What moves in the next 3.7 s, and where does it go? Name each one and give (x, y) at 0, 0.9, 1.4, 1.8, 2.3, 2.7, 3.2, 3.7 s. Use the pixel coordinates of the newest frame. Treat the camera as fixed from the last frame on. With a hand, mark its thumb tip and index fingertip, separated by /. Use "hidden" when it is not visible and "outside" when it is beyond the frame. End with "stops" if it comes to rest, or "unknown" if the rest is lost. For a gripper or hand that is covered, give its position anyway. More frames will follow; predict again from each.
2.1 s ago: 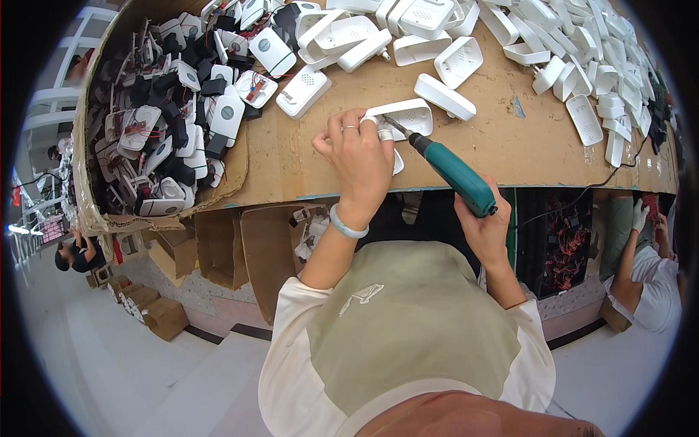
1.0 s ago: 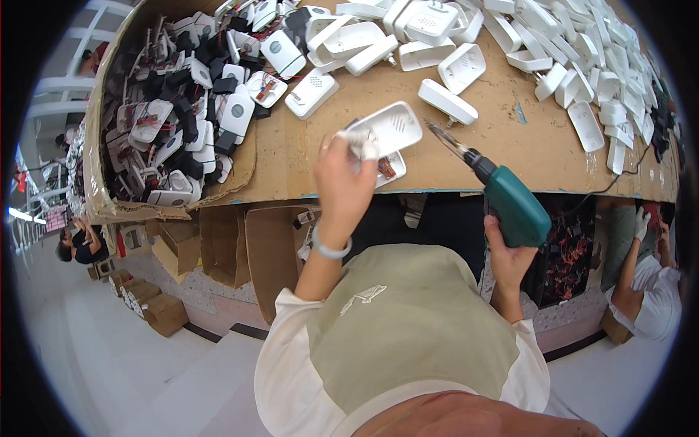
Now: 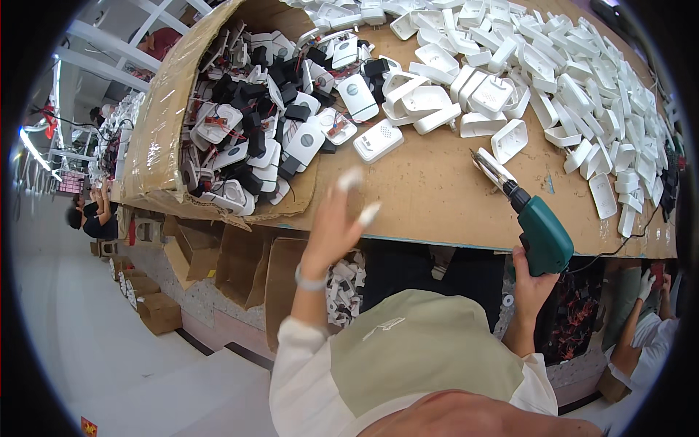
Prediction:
teal soldering gun: (538, 224) (556, 237) (544, 233) (531, 244) (496, 247) (492, 242) (485, 238) (485, 237)
white plastic housing shell: (378, 141) (378, 141) (378, 141) (378, 141) (378, 141) (378, 141) (448, 182) (449, 182)
white wired faceplate: (335, 126) (335, 126) (344, 157) (372, 179) (412, 200) (400, 194) stops
white wired faceplate: (305, 143) (305, 143) (305, 143) (329, 153) (350, 172) stops
white faceplate with grey button: hidden hidden hidden (306, 152) (323, 150) stops
left hand: (376, 205)/(358, 183) (393, 145)/(381, 133) (358, 170)/(353, 161) (374, 184)/(374, 174) (413, 197)/(411, 193) (428, 194)/(427, 187) stops
right hand: (517, 249)/(527, 236) (532, 258)/(542, 249) (523, 255)/(533, 244) (513, 265)/(522, 257) (490, 267)/(498, 258) (488, 263)/(497, 251) (486, 259)/(493, 244) (486, 260)/(494, 243)

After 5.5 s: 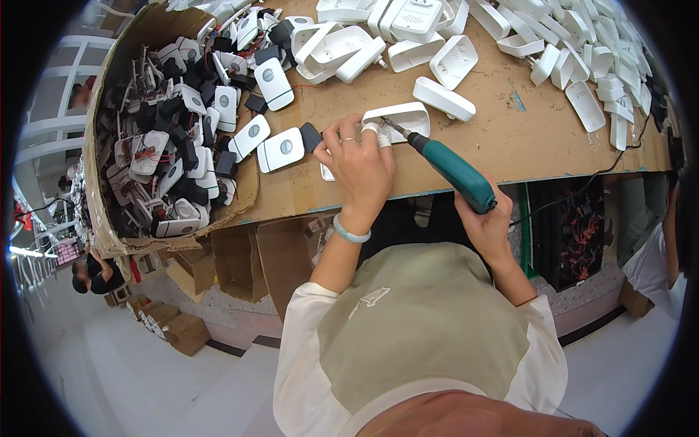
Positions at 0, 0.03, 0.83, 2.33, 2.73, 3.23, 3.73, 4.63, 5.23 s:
teal soldering gun: (450, 169) (450, 169) (452, 170) (462, 170) (463, 169) (462, 170) (470, 174) (539, 181) (572, 176)
white plastic housing shell: (396, 123) (396, 124) (398, 124) (404, 126) (405, 126) (405, 126) (405, 126) (337, 241) (339, 248)
white wired faceplate: (331, 166) (331, 166) (331, 166) (331, 166) (331, 166) (331, 166) (331, 166) (293, 235) hidden
left hand: (378, 139)/(373, 131) (378, 139)/(373, 131) (379, 139)/(374, 130) (382, 138)/(379, 129) (382, 138)/(379, 129) (383, 141)/(379, 128) (383, 138)/(378, 130) (328, 246)/(325, 240) (342, 258)/(341, 257)
right hand: (460, 193)/(463, 176) (460, 193)/(463, 177) (461, 195)/(465, 174) (468, 196)/(475, 174) (469, 196)/(476, 174) (470, 196)/(475, 174) (473, 200)/(480, 182) (515, 205)/(533, 189) (543, 198)/(554, 190)

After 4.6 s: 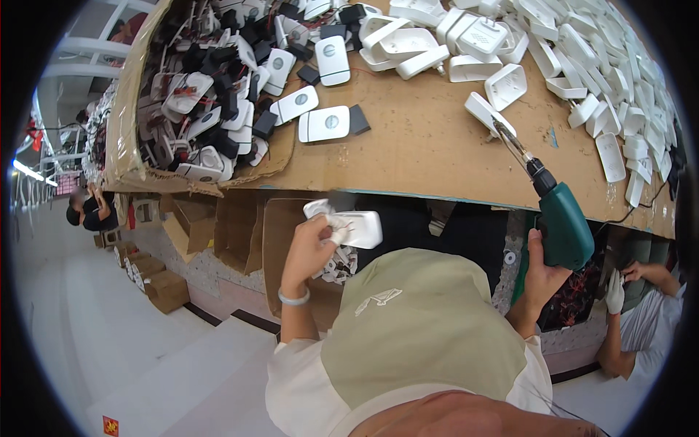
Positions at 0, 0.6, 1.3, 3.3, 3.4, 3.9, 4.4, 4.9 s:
teal soldering gun: (558, 213) (588, 214) (576, 189) (504, 198) (503, 197) (491, 185) (491, 185) (495, 188)
white plastic housing shell: (489, 116) (489, 116) (489, 116) (431, 121) stops
left hand: (343, 232)/(341, 226) (349, 250)/(347, 249) (404, 141)/(383, 108) (422, 150)/(421, 145) (425, 146)/(423, 143) (432, 135)/(427, 131) stops
right hand: (533, 230)/(552, 219) (560, 228)/(570, 224) (550, 206)/(561, 195) (498, 220)/(506, 212) (497, 219)/(505, 210) (491, 209)/(502, 192) (492, 210)/(501, 192) (495, 212)/(504, 198)

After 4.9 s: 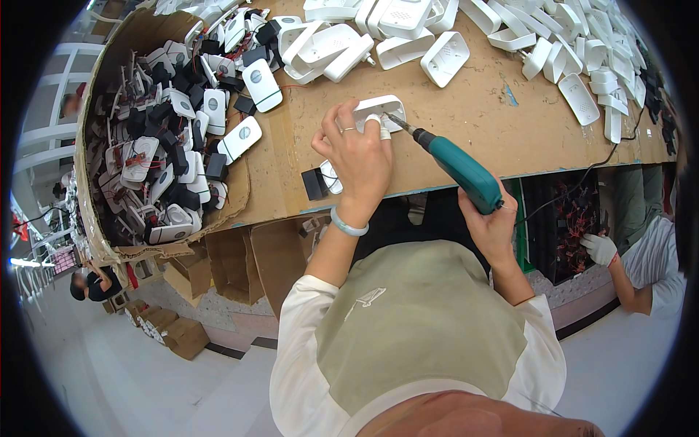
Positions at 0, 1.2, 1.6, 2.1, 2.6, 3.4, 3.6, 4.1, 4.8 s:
teal soldering gun: (459, 167) (459, 164) (453, 161) (449, 160) (496, 177) (510, 159) (497, 158) (538, 136) (528, 143)
white plastic housing shell: (378, 115) (375, 114) (375, 114) (376, 114) (376, 114) (308, 240) (326, 247) hidden hidden
white faceplate with grey button: (262, 85) (262, 85) (262, 85) (262, 85) (262, 85) (262, 85) (262, 85) (262, 85) (280, 120)
right hand: (464, 191)/(470, 175) (462, 187)/(470, 169) (459, 184)/(465, 164) (460, 186)/(465, 167) (481, 198)/(487, 190) (491, 186)/(504, 172) (484, 188)/(494, 174) (516, 164)/(525, 153) (505, 169)/(517, 157)

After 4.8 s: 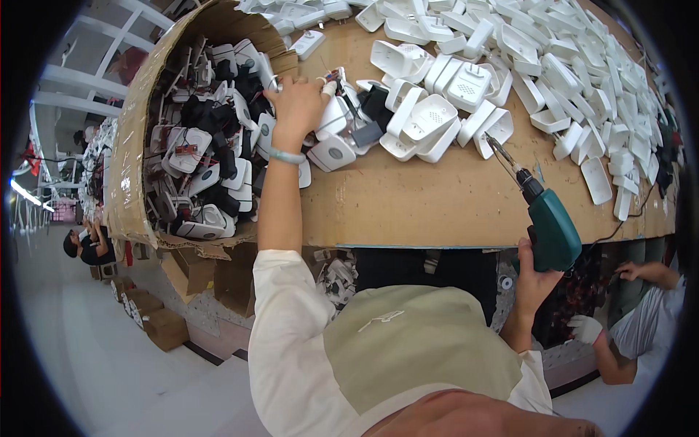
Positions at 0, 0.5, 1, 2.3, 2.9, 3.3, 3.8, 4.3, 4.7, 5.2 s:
teal soldering gun: (547, 219) (565, 229) (561, 237) (542, 239) (542, 244) (537, 244) (532, 249) (517, 265) (496, 270) (503, 268)
white plastic housing shell: (440, 140) (454, 147) (431, 205) stops
white wired faceplate: hidden hidden hidden (316, 169) (298, 142) (287, 148) (328, 194) (349, 218) (360, 234) (371, 236)
left hand: (324, 92)/(319, 85) (431, 161)/(430, 152) (417, 233)/(420, 223) (282, 143)/(285, 134) (285, 96)/(284, 91) (257, 112)/(246, 102) (280, 174)/(286, 172) (386, 228)/(382, 218) (403, 223)/(396, 216) (361, 243)/(354, 233)
right hand: (524, 239)/(535, 230) (537, 248)/(551, 240) (534, 254)/(547, 243) (515, 259)/(531, 248) (515, 262)/(528, 252) (512, 263)/(527, 252) (507, 269)/(524, 256) (497, 281)/(511, 269) (483, 287)/(489, 280) (485, 283)/(495, 275)

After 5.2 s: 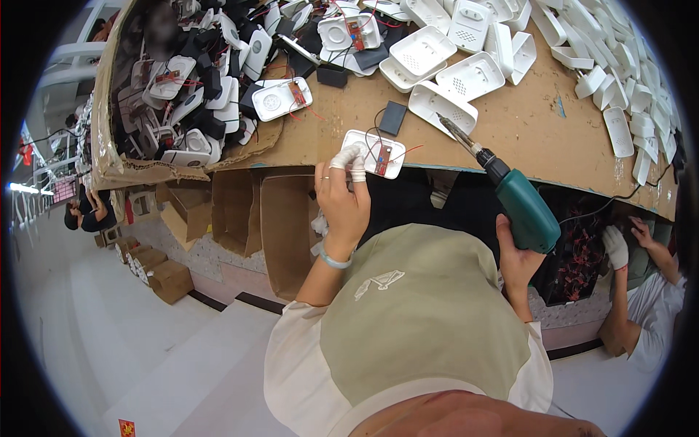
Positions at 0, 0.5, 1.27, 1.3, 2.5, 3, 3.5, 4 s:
teal soldering gun: (520, 202) (531, 205) (533, 199) (533, 198) (550, 191) (544, 195) (531, 195) (500, 183)
white wired faceplate: (372, 154) (375, 150) (344, 116) (344, 116) (358, 108) (362, 103) (364, 123) (363, 145)
left hand: (361, 162)/(353, 151) (358, 152)/(378, 134) (329, 100)/(319, 81) (327, 98)/(313, 73) (362, 111)/(323, 94) (354, 83)/(331, 71) (362, 109)/(347, 91) (418, 129)/(417, 120)
right hand: (500, 217)/(511, 209) (507, 220)/(519, 211) (510, 214)/(522, 206) (510, 213)/(522, 205) (523, 207)/(544, 196) (520, 208)/(536, 200) (510, 210)/(521, 202) (493, 202)/(500, 190)

